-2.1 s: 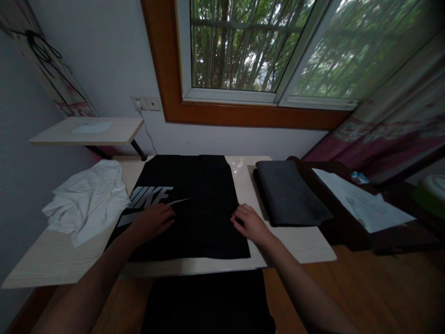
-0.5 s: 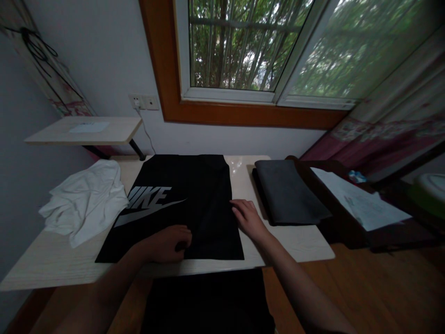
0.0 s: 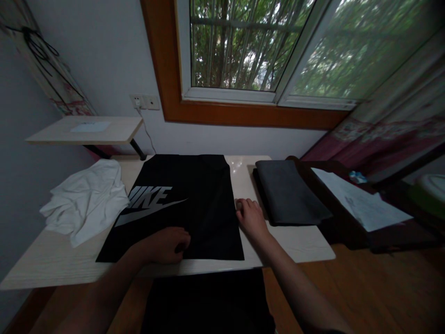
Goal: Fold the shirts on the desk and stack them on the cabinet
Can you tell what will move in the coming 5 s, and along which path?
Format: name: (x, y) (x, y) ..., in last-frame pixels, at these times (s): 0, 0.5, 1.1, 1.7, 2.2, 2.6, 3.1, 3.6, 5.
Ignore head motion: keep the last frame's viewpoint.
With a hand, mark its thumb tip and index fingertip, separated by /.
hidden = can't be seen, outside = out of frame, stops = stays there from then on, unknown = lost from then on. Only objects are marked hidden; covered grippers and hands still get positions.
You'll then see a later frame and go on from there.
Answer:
black Nike shirt: (179, 206) (181, 206) (184, 207) (185, 207) (187, 208) (189, 209) (190, 212) stops
left hand: (177, 254)/(180, 254) (188, 226)/(195, 216) (178, 222)/(182, 206) (165, 207)/(167, 197) (158, 198)/(157, 187) (158, 200)/(157, 189) (159, 205)/(157, 193) (159, 209)/(157, 196) (159, 210)/(158, 196)
right hand: (239, 210)/(236, 202) (232, 207)/(227, 196) (236, 212)/(232, 199) (239, 205)/(238, 193) (207, 183)/(213, 174) (224, 185)/(229, 177) (227, 188)/(234, 179) unknown

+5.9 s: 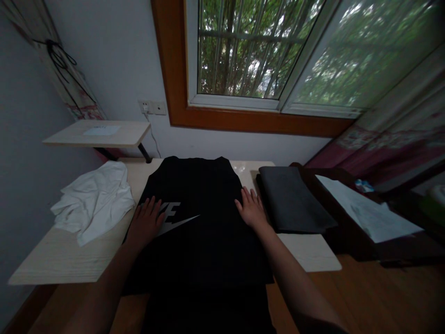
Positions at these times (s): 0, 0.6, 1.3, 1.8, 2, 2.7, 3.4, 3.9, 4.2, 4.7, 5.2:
black Nike shirt: (195, 221) (196, 222) (199, 223) (200, 225) (202, 228) (202, 228) (183, 228) (184, 228) (194, 228) (198, 229) (198, 228)
left hand: (163, 216)/(162, 202) (156, 217)/(154, 220) (161, 193)/(163, 186) (166, 201)/(167, 189) (168, 204)/(169, 192) (160, 200)/(164, 194) (164, 203)/(169, 196) (167, 204)/(172, 196) (181, 206)/(184, 200) (189, 208)/(190, 203) (186, 214)/(185, 213)
right hand: (237, 201)/(242, 190) (242, 213)/(246, 201) (240, 206)/(242, 197) (232, 204)/(232, 193) (235, 208)/(235, 196) (244, 193)/(249, 188) (181, 191)/(175, 181) (201, 201)/(195, 200) (211, 205)/(207, 206) (199, 183)/(188, 182) (203, 175)/(199, 173)

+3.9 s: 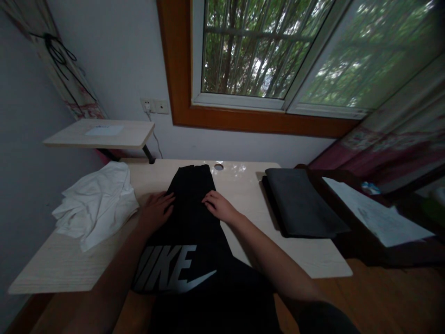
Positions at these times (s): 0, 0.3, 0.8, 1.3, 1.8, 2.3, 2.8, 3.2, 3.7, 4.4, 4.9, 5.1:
black Nike shirt: (190, 232) (200, 233) (204, 233) (205, 233) (197, 233) (193, 231) stops
left hand: (172, 207)/(176, 199) (187, 210)/(189, 203) (195, 212)/(196, 206) (192, 218)/(191, 217) (180, 207)/(180, 207) (174, 205)/(174, 206) (173, 205)/(172, 205) (173, 204)/(173, 204) (173, 204)/(173, 204) (173, 204)/(173, 203) (172, 204)/(174, 198) (172, 204)/(178, 199)
right hand: (207, 204)/(201, 203) (218, 208)/(213, 209) (205, 186)/(193, 184) (209, 177)/(204, 176) (201, 171)/(199, 164) (197, 172)/(195, 165) (208, 171)/(210, 171) (217, 170)/(216, 165) (204, 178)/(199, 175) (197, 170)/(195, 170) (196, 171)/(193, 169) (191, 180)/(191, 177)

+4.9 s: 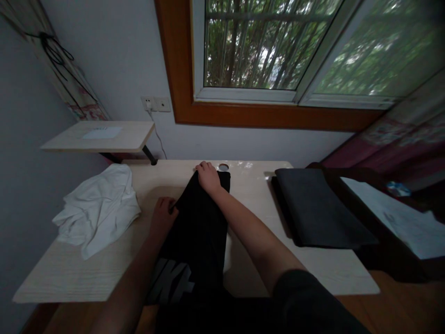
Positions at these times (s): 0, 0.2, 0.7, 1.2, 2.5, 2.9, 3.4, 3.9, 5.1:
black Nike shirt: (195, 238) (194, 237) (195, 237) (195, 238) (205, 229) (209, 227) (208, 228) (210, 229) (210, 225)
left hand: (174, 208)/(176, 203) (174, 208)/(181, 203) (175, 209)/(183, 202) (175, 209)/(183, 202) (193, 191)/(196, 186) (196, 186)/(199, 182) (196, 186)/(199, 182) (196, 198)/(199, 193) (193, 186)/(197, 177)
right hand: (199, 173)/(196, 170) (195, 183)/(194, 179) (197, 186)/(197, 176) (215, 199)/(212, 192) (225, 182)/(222, 175) (228, 180)/(227, 172) (231, 209)/(226, 198) (233, 218)/(227, 205) (237, 202)/(232, 195)

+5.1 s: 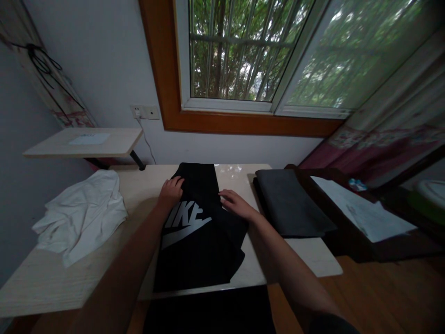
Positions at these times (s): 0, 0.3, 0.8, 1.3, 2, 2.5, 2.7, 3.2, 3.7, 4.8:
black Nike shirt: (197, 225) (196, 226) (197, 228) (199, 219) (198, 215) (197, 216) (197, 217) (197, 217) (197, 218) (197, 223)
left hand: (180, 189)/(184, 180) (177, 193)/(181, 184) (174, 219)/(178, 210) (179, 212)/(183, 201) (190, 226)/(200, 218) (169, 234)/(175, 231) (165, 241)/(167, 244) (171, 254)/(171, 250) (177, 251)/(173, 249) (175, 266)/(172, 271)
right hand: (222, 202)/(218, 196) (236, 221)/(234, 215) (239, 221)/(243, 225) (236, 215)/(236, 202) (201, 234)/(193, 217) (216, 265)/(213, 249) (221, 263)/(218, 257) (233, 258)/(229, 259) (214, 270)/(215, 252) (238, 269)/(235, 270)

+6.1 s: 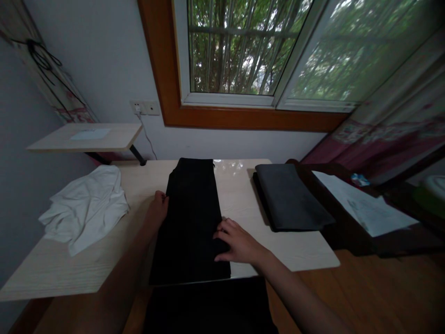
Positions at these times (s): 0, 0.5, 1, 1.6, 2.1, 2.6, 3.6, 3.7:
black Nike shirt: (191, 221) (190, 221) (188, 222) (188, 222) (192, 225) (194, 226) (200, 225) (200, 225)
left hand: (167, 197)/(166, 196) (167, 206)/(164, 196) (161, 210)/(164, 201) (163, 211)/(161, 205) (164, 214)/(166, 215) (164, 215)/(172, 213) (167, 230)/(171, 236) (167, 229)/(171, 234)
right hand: (216, 264)/(214, 239) (216, 249)/(213, 234) (213, 240)/(210, 225) (216, 231)/(213, 225) (218, 225)/(222, 231) (218, 214)/(215, 215) (220, 237)/(230, 244) (220, 238)/(229, 243)

